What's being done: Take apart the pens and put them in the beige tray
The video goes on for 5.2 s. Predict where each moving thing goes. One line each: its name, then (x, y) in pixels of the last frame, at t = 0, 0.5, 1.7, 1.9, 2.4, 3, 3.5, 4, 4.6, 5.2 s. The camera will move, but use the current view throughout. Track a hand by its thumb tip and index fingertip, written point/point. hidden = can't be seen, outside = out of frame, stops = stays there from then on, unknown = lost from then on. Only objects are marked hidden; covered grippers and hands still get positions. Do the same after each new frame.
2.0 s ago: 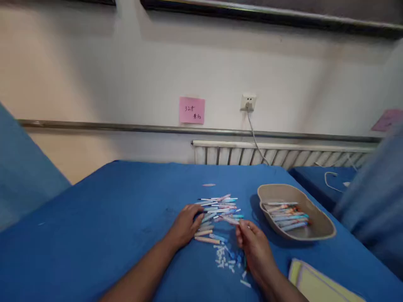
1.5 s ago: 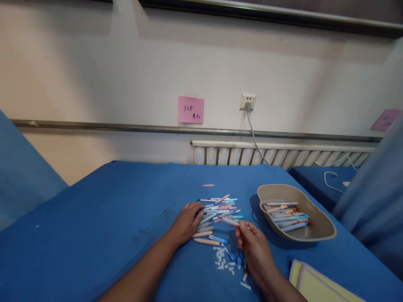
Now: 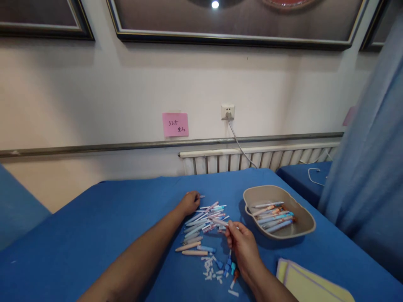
white pen refill: (223, 223) (221, 225) (210, 255) (224, 238) (225, 240) (226, 239) (221, 241) (221, 240) (225, 235) (226, 234)
pink pen tip section: (201, 196) hidden hidden hidden hidden hidden hidden hidden (204, 242) (206, 243)
left hand: (203, 200)/(202, 196) (202, 196)/(201, 191) (202, 250)/(199, 253) (201, 247)/(198, 249) (207, 256)/(205, 257) (208, 257)/(207, 259) (207, 255)/(206, 255) (209, 256)/(206, 242) (202, 242)/(204, 244) (205, 246)/(207, 244)
right hand: (230, 222)/(228, 231) (228, 223)/(225, 233) (208, 250)/(213, 258) (229, 229)/(228, 241) (231, 233)/(230, 240) (231, 232)/(230, 238) (225, 236)/(225, 242) (226, 235)/(226, 239) (229, 232)/(231, 235) (230, 231)/(231, 234)

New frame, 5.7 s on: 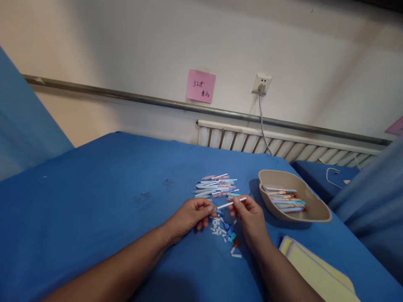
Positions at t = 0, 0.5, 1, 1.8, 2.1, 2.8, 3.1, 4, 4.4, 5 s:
white pen refill: (230, 204) (220, 212) (221, 215) (206, 192) (207, 193) (206, 194) (206, 191) (210, 194) (216, 198) (220, 203)
pink pen tip section: (212, 210) (209, 220) (210, 225) (200, 205) (200, 206) (199, 207) (200, 204) (203, 203) (208, 205) (210, 208)
pink patterned pen barrel: hidden hidden hidden hidden hidden (231, 201) (234, 200) (235, 193) (236, 195) (237, 198)
left hand: (216, 207)/(216, 212) (217, 210)/(219, 215) (220, 219)/(224, 218) (207, 197)/(209, 191) (208, 199)/(210, 193) (207, 198)/(209, 194) (206, 197)/(207, 192) (209, 199)/(208, 196) (213, 204)/(213, 203) (216, 209)/(215, 206)
right hand: (234, 199)/(233, 204) (228, 204)/(221, 202) (228, 204)/(218, 203) (232, 214)/(230, 213) (220, 215)/(217, 209) (236, 206)/(232, 210) (242, 204)/(238, 203) (239, 198)/(233, 197) (246, 192)/(243, 197) (246, 193)/(247, 199)

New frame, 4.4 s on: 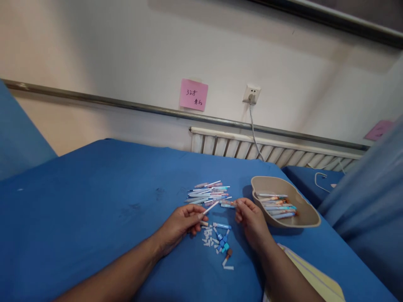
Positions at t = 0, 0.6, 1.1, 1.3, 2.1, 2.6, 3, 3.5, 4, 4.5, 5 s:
white pen refill: (210, 208) (213, 213) (215, 217) hidden hidden hidden hidden hidden hidden hidden hidden
pink pen tip section: (201, 216) (203, 219) (205, 221) (206, 225) (202, 226) (201, 225) (207, 217) (202, 220) (198, 218) (204, 217) (208, 217)
pink patterned pen barrel: (229, 204) (231, 208) (230, 211) (224, 218) (223, 221) (223, 220) (226, 216) stops
left hand: (206, 215)/(206, 213) (209, 219)/(208, 216) (212, 223)/(211, 221) (214, 227)/(213, 224) (211, 228)/(213, 227) (210, 228)/(213, 226) (207, 212)/(203, 223) (204, 208)/(205, 225) (210, 223)/(207, 210) (205, 210)/(206, 215) (208, 219)/(203, 220)
right hand: (239, 201)/(236, 206) (239, 202)/(240, 208) (236, 205)/(236, 210) (226, 213)/(227, 218) (218, 225)/(221, 223) (218, 221)/(220, 220) (222, 217)/(224, 217) (223, 220)/(223, 218) (222, 219)/(223, 217) stops

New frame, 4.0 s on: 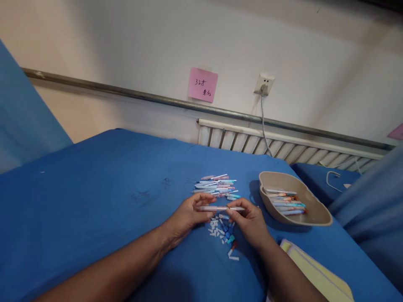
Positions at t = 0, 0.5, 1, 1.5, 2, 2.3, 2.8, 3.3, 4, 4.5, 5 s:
pink pen tip section: (204, 208) (210, 207) (214, 208) (213, 207) (225, 202) hidden hidden hidden hidden hidden hidden
pink patterned pen barrel: (230, 209) (232, 208) (233, 208) (232, 207) (251, 192) (308, 187) (289, 192) (279, 194) (296, 205) stops
peach pen barrel: hidden hidden hidden hidden hidden hidden hidden hidden (203, 212) (208, 213) (199, 190)
left hand: (216, 213)/(213, 200) (211, 200)/(212, 206) (214, 209)/(209, 210) (214, 212)/(209, 207) (218, 212)/(216, 203) (218, 212)/(215, 208) (219, 212)/(216, 210) (219, 213)/(215, 210) (200, 193)/(200, 192) (209, 213)/(210, 216) (200, 192)/(202, 190)
right hand: (228, 210)/(228, 209) (229, 209)/(229, 208) (229, 208)/(229, 208) (229, 207)/(231, 205) (242, 192)/(237, 197) (290, 180)/(290, 187) (286, 190)/(295, 181) (288, 192)/(287, 194) (242, 211)/(232, 208) (235, 216)/(229, 216) (236, 209)/(230, 203)

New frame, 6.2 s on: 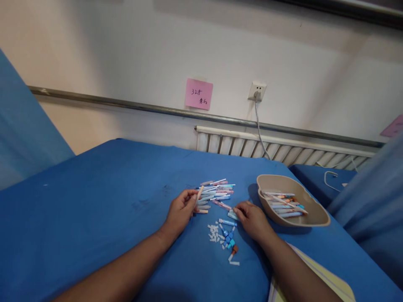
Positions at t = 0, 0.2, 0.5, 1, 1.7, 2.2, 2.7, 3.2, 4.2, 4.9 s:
peach pen barrel: (198, 195) (198, 197) (199, 197) (199, 199) (210, 207) (215, 215) (213, 227) (216, 231) (209, 216) hidden
white pen refill with dark tip: (225, 206) (226, 207) (227, 208) (229, 207) (236, 202) (234, 208) hidden hidden (237, 206) (237, 203)
left hand: (199, 195)/(200, 194) (199, 195)/(200, 193) (200, 195)/(200, 193) (201, 197)/(201, 196) (210, 209)/(211, 209) (214, 217)/(212, 214) (217, 221)/(219, 218) (222, 234)/(221, 230) (209, 218)/(216, 214) (222, 197)/(225, 192)
right hand: (236, 209)/(235, 214) (236, 213)/(234, 215) (239, 215)/(234, 212) (238, 209)/(234, 211) (249, 197)/(244, 199) (242, 202)/(237, 206) (227, 215)/(221, 222) (226, 216)/(225, 224) (248, 196)/(246, 203) (248, 194)/(246, 202)

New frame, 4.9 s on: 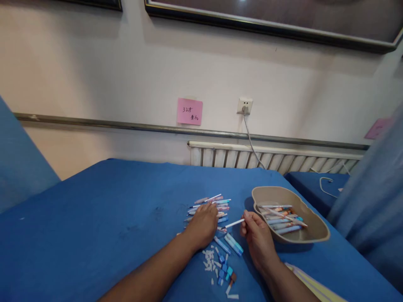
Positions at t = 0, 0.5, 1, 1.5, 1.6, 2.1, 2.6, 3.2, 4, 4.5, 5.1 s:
white pen refill with dark tip: (234, 223) (232, 222) (232, 221) (233, 221) (233, 221) (226, 231) (227, 235) (226, 238) (220, 241) (216, 242) (215, 245)
pale pink pen tip section: hidden hidden (217, 199) (213, 201) (207, 205) (184, 239) (189, 243) (191, 244) (192, 243) (191, 244) (191, 246)
left hand: (219, 216)/(222, 210) (216, 205)/(218, 206) (214, 203)/(215, 203) (215, 205)/(214, 207) (212, 210)/(209, 215) (199, 247)/(195, 246) (203, 250)/(201, 249) (206, 254)/(201, 253) (208, 254)/(203, 246) (207, 253)/(203, 243) (206, 249)/(202, 249)
right hand: (245, 212)/(244, 221) (243, 211)/(242, 221) (242, 210)/(240, 220) (242, 210)/(240, 219) (243, 210)/(241, 220) (236, 221)/(235, 231) (238, 223)/(236, 231) (237, 225)/(235, 234) (230, 230)/(229, 239) (225, 235)/(225, 242) (221, 240)/(220, 246)

